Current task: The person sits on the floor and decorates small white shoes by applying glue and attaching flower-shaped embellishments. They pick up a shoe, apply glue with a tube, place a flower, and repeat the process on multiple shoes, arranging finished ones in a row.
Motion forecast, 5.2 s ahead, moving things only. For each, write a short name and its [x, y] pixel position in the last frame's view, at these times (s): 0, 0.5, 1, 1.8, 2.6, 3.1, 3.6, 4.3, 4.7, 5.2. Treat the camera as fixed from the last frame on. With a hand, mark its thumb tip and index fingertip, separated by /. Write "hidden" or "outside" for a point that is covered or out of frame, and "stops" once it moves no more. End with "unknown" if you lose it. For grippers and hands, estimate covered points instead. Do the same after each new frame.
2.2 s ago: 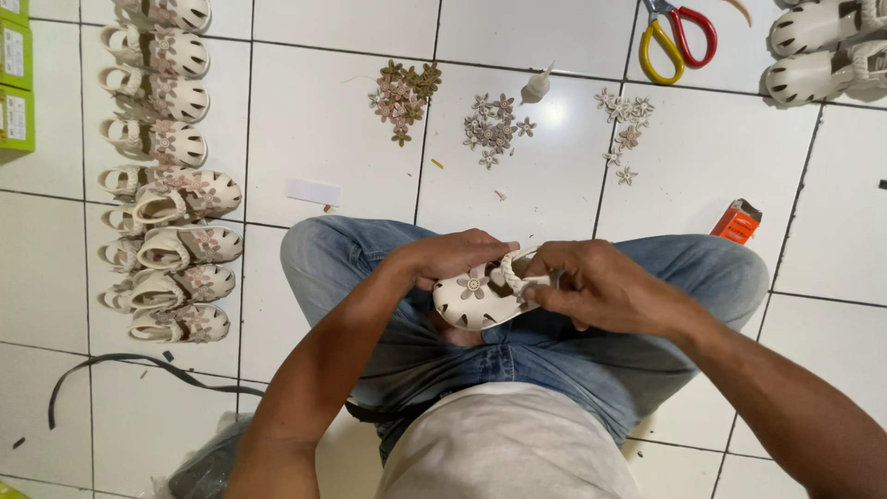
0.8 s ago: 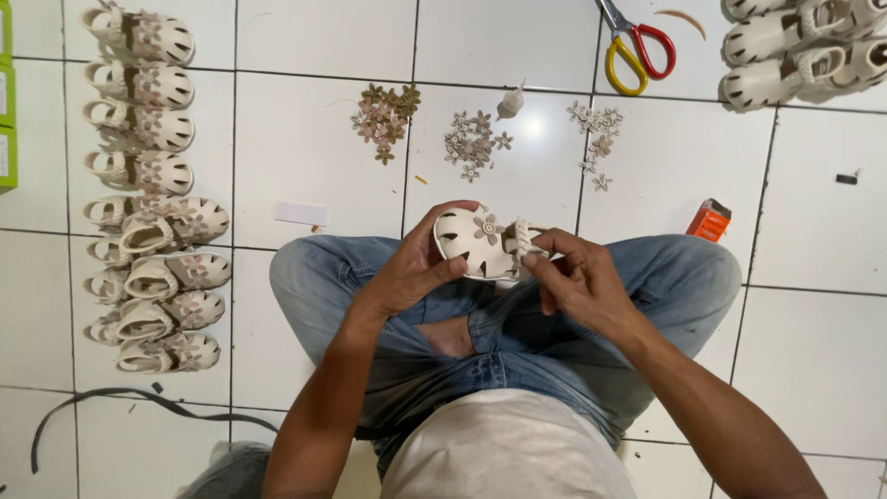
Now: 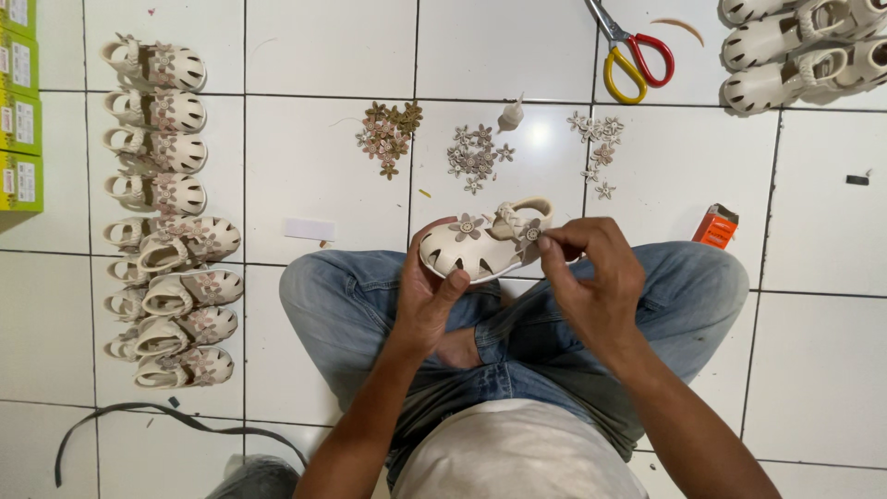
small white sandal: [480, 244] [484, 249] [484, 249] [479, 265] [417, 208] [433, 194] [441, 231] [437, 205] [434, 200] [429, 203]
white glue bottle: [510, 116] [510, 116] [510, 116] [510, 116] [505, 98] [521, 206] [509, 261] [589, 251] [555, 244] [544, 245]
left hand: [463, 273]/[455, 222] [468, 278]/[460, 226] [466, 279]/[460, 226] [456, 298]/[465, 231] [372, 167]/[433, 165] [420, 198]/[420, 162] [450, 258]/[419, 195] [443, 241]/[410, 182] [442, 235]/[411, 180] [436, 238]/[404, 182]
right hand: [542, 239]/[551, 231] [535, 252]/[549, 240] [550, 251]/[551, 226] [526, 278]/[532, 279] [490, 94]/[505, 79] [526, 213]/[516, 200] [517, 270]/[498, 257] [587, 258]/[596, 238] [549, 251]/[561, 227] [537, 253]/[550, 230]

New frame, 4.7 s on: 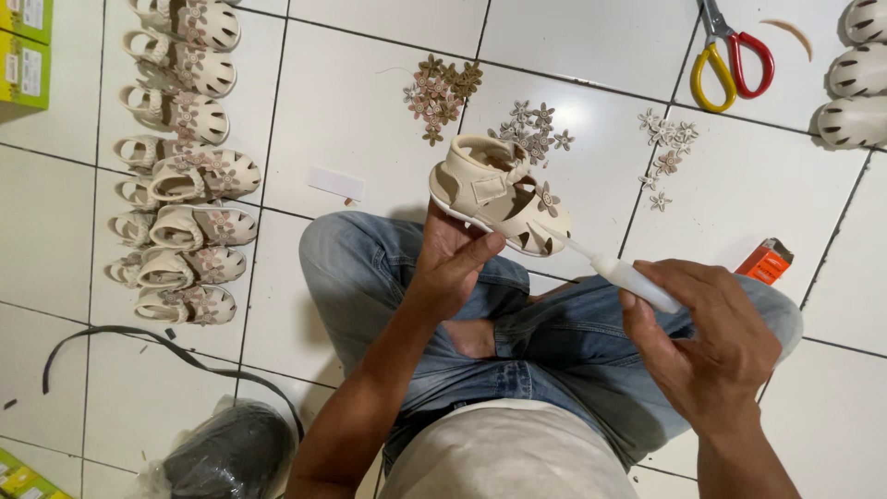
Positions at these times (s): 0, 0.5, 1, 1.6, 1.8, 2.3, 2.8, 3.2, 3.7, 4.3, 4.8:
small white sandal: [496, 197] [491, 200] [491, 209] [489, 214] [488, 215] [490, 215] [494, 220] [491, 219] [487, 217] [443, 187] [448, 169]
white glue bottle: [635, 283] [623, 281] [623, 294] [628, 300] [621, 301] [630, 301] [627, 304] [629, 303] [624, 300] [600, 109] [578, 98]
left hand: [499, 239]/[472, 168] [493, 243]/[465, 168] [492, 253]/[461, 176] [486, 259]/[462, 183] [486, 260]/[462, 182] [488, 261]/[462, 181] [489, 264]/[465, 184] [488, 264]/[460, 186] [486, 262]/[464, 186] [444, 222]/[423, 164] [446, 202]/[432, 151]
right hand: [626, 288]/[649, 268] [611, 289]/[635, 268] [612, 307]/[637, 286] [612, 307]/[635, 289] [608, 308]/[630, 291] [613, 308]/[636, 288] [613, 312]/[636, 292] [613, 314]/[633, 291] [605, 311]/[624, 288] [597, 111]/[609, 104] [586, 96]/[604, 83]

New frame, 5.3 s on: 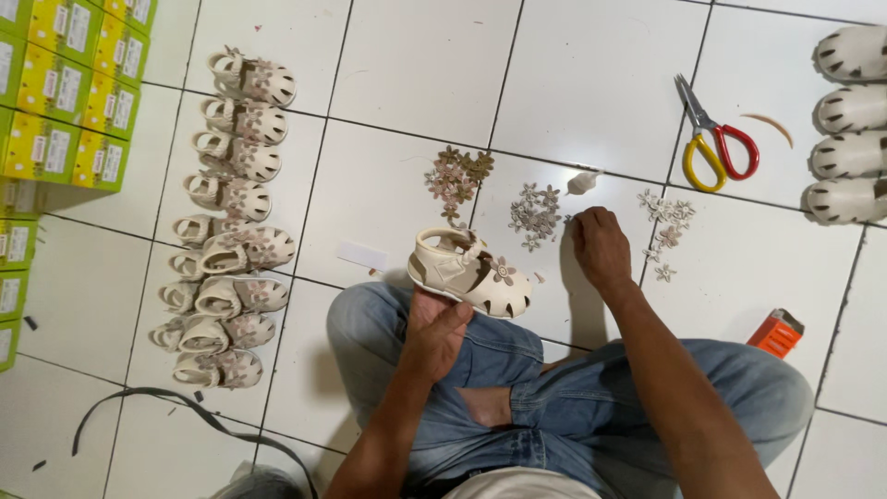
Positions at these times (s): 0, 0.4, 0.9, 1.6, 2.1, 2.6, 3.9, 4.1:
small white sandal: [467, 276] [443, 278] [399, 260] [434, 273] [455, 302] [454, 309] [477, 318] [494, 320]
pink flower embellishment: hidden hidden [446, 195] [518, 246] [482, 333] [484, 336] [498, 343] [499, 347]
left hand: [468, 309]/[441, 251] [443, 307]/[422, 259] [400, 286]/[382, 243] [437, 302]/[420, 254] [466, 342]/[445, 284] [466, 348]/[438, 289] [469, 350]/[462, 291] [463, 328]/[486, 296]
right hand: [572, 221]/[575, 215] [578, 216]/[587, 211] [445, 198]/[453, 180] [531, 247]/[525, 244] [502, 340]/[507, 336] [499, 337]/[506, 339] [553, 353]/[559, 341] [548, 357]/[553, 316]

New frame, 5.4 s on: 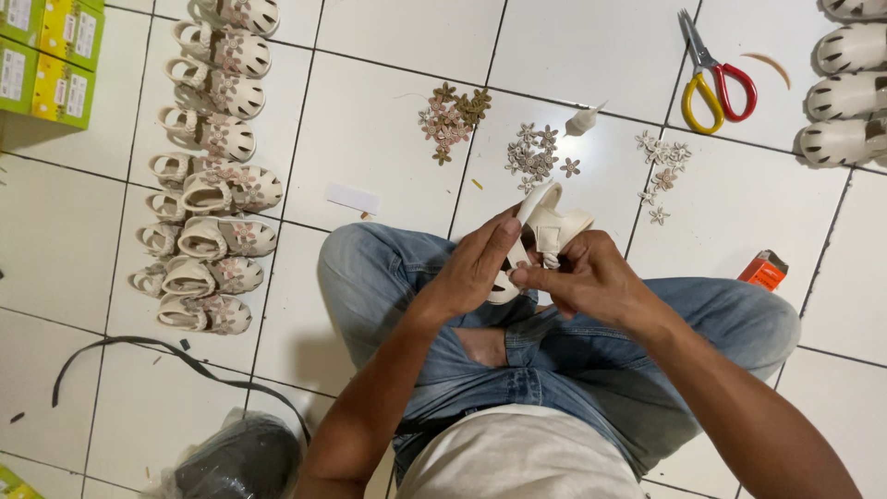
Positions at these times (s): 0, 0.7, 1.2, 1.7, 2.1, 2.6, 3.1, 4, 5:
small white sandal: [538, 238] [553, 241] [566, 235] [564, 238] [546, 233] [531, 220] [503, 231] [491, 184] [518, 222]
white glue bottle: [581, 122] [581, 122] [581, 122] [581, 122] [581, 122] [581, 122] [581, 122] [618, 131] [632, 299]
pink flower embellishment: hidden hidden hidden [540, 273] [530, 266] [529, 246] [480, 244] hidden hidden
left hand: [509, 220]/[532, 201] [528, 222]/[546, 202] [544, 221]/[559, 192] [540, 219]/[557, 195] [520, 206]/[557, 221] [490, 210]/[517, 195] [466, 216]/[521, 206] [459, 171]/[495, 164] [475, 217]/[506, 194]
right hand: [516, 276]/[534, 280] [532, 275]/[541, 272] [537, 272]/[549, 276] [547, 274]/[553, 274] [552, 260]/[548, 252] [541, 264]/[548, 240] [590, 254]/[588, 250] [616, 126]/[625, 117] [610, 309]/[629, 290]

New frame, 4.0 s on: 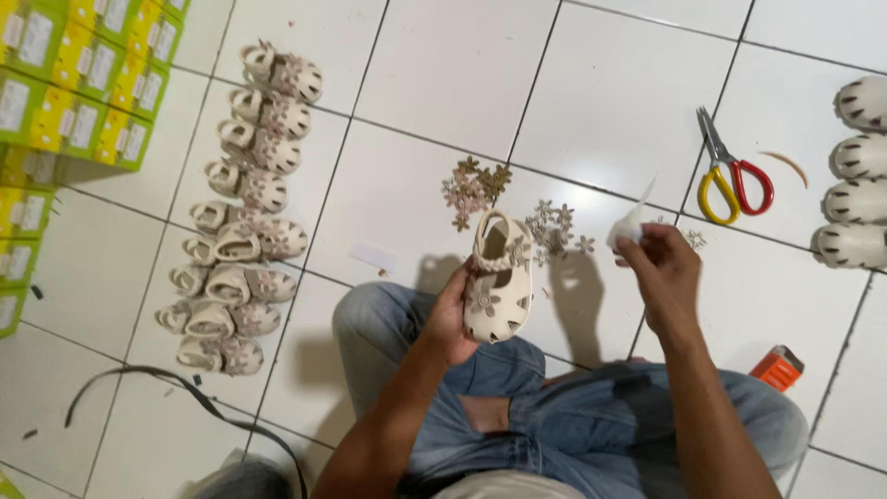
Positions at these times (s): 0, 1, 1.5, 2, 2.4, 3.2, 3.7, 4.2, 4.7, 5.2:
small white sandal: [499, 277] [521, 322] [519, 326] [531, 318] [527, 316] [527, 315] [523, 308] [528, 297] stops
white glue bottle: [628, 229] [597, 456] [598, 458] [612, 465] [610, 457] [617, 450] [641, 446] [633, 405] [618, 392] [637, 392]
left hand: [468, 263]/[504, 258] [480, 313]/[511, 293] [482, 312]/[515, 302] [490, 307]/[524, 292] [486, 300]/[522, 295] [489, 296]/[528, 292] [482, 292]/[521, 279] [485, 287]/[523, 271] [486, 279]/[525, 271] [483, 278]/[519, 262]
right hand: [623, 237]/[632, 226] [599, 450]/[618, 438] [598, 451]/[616, 441] [617, 453]/[638, 452] [612, 442]/[636, 444] [613, 444]/[638, 432] [637, 443]/[658, 421] [633, 412]/[651, 391] [614, 396]/[629, 374] [637, 392]/[652, 373]

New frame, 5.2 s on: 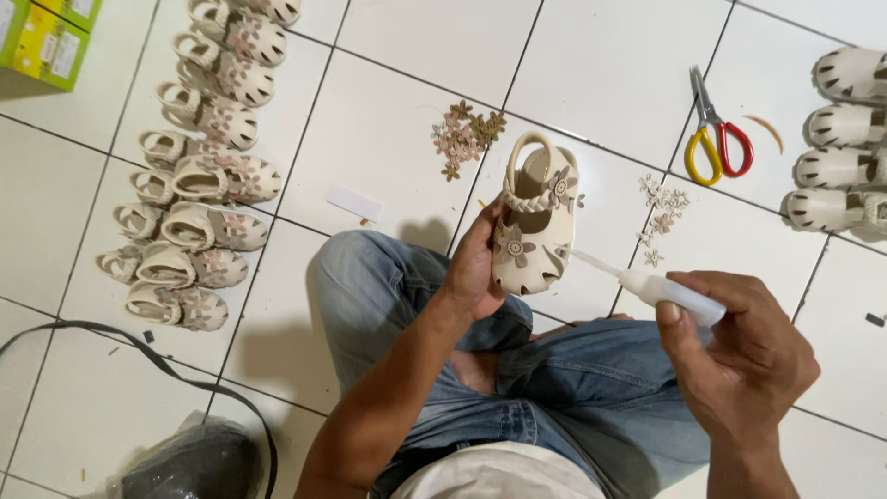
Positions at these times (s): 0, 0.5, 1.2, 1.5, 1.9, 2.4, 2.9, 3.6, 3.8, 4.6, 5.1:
small white sandal: [535, 216] [536, 208] [545, 215] [544, 219] [538, 222] [519, 227] [494, 218] [485, 231] [488, 233] [547, 240] [554, 238]
white glue bottle: [669, 295] [667, 294] [664, 298] [661, 302] [659, 299] [652, 207] [612, 172] [601, 175] stops
pale pink flower embellishment: [661, 223] [661, 223] [661, 223] [661, 223] [661, 223] [661, 223] [661, 223] [671, 221] [678, 223] [557, 276] [566, 266]
left hand: [493, 201]/[530, 187] [498, 195]/[536, 188] [507, 195]/[546, 190] [506, 199]/[544, 192] [497, 211]/[530, 198] [490, 218]/[515, 212] [475, 208]/[498, 196] [461, 222]/[488, 212] [463, 224]/[489, 216] [514, 224]/[547, 224] [520, 217]/[556, 214]
right hand: [669, 295]/[684, 276] [665, 292]/[680, 274] [662, 299]/[682, 277] [660, 304]/[676, 280] [662, 306]/[675, 281] [642, 211]/[653, 201] [607, 163]/[623, 164] [681, 204]/[687, 216] [694, 211]/[699, 218] [582, 281]/[579, 279] [580, 270]/[580, 275]

